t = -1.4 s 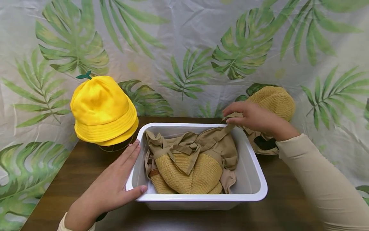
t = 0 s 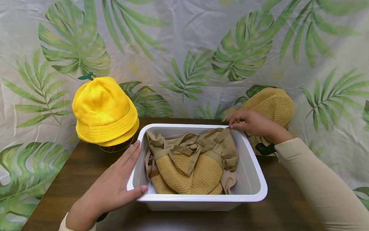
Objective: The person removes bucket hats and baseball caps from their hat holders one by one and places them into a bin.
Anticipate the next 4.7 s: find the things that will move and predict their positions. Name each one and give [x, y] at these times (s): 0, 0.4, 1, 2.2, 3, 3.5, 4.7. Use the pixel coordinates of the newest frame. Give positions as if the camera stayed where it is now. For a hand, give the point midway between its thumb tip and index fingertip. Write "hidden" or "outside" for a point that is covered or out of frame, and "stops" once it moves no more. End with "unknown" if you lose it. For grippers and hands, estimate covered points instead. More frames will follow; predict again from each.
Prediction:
straw hat with khaki brim: [268, 111] [268, 111] [268, 111] [268, 111] [263, 120] [260, 119] [257, 115]
right hand: [231, 126] [220, 123] [209, 130] [272, 101] [279, 94] [277, 94] [279, 90]

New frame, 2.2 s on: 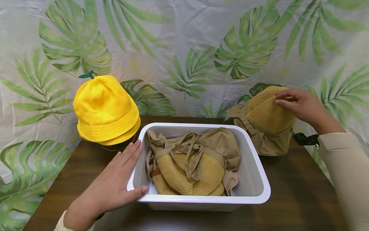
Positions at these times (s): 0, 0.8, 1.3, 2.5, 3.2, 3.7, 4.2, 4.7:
straw hat with khaki brim: [265, 119] [270, 118] [266, 117] [262, 114] [269, 109] [270, 104] [268, 93] [261, 82]
right hand: [277, 99] [284, 93] [282, 92] [284, 88] [290, 80] [295, 70] [299, 53] [309, 33]

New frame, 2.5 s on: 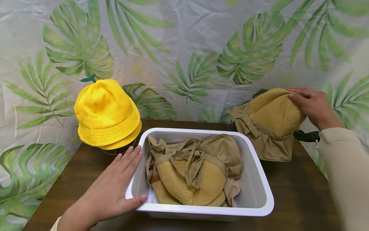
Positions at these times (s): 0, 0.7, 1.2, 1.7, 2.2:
straw hat with khaki brim: [268, 123] [275, 118] [277, 112] [276, 100] [271, 89]
right hand: [288, 94] [295, 85] [300, 76] [304, 59] [315, 39]

